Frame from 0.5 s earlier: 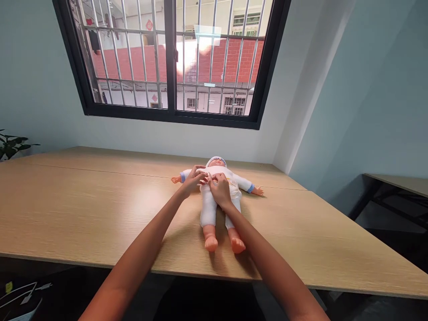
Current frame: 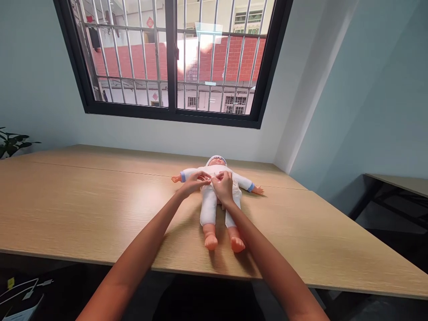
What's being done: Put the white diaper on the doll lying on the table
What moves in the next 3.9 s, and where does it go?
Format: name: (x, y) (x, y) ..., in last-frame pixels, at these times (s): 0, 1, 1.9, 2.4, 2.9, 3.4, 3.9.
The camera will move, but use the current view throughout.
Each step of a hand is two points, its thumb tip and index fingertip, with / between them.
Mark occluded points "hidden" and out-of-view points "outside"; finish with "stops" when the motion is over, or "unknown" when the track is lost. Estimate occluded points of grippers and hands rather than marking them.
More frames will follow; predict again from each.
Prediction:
left hand: (212, 181)/(211, 180) (214, 183)/(211, 181) (214, 184)/(213, 180) (214, 184)/(212, 179) (214, 185)/(211, 181) (214, 184)/(204, 185) (209, 175)/(203, 181)

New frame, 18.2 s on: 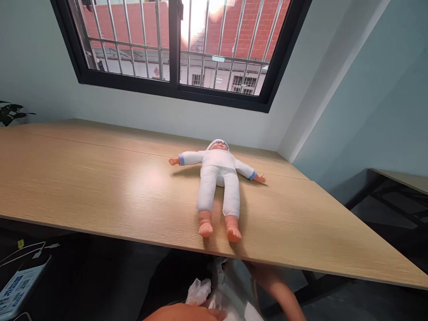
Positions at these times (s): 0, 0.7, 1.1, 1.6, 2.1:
white diaper: hidden (223, 296) (260, 278) (256, 241) (245, 234)

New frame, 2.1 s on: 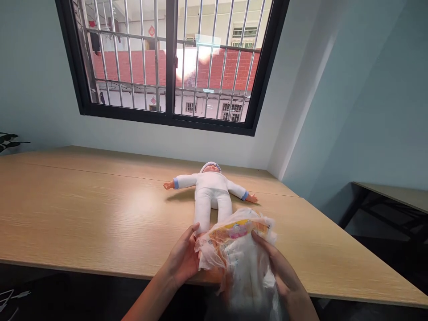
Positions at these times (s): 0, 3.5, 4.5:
white diaper: (239, 259) (215, 212) (209, 214)
left hand: (202, 225)/(211, 230) (207, 222)/(223, 228) (216, 241)/(215, 244)
right hand: (250, 232)/(240, 231) (214, 234)/(208, 229) (226, 201)/(222, 196)

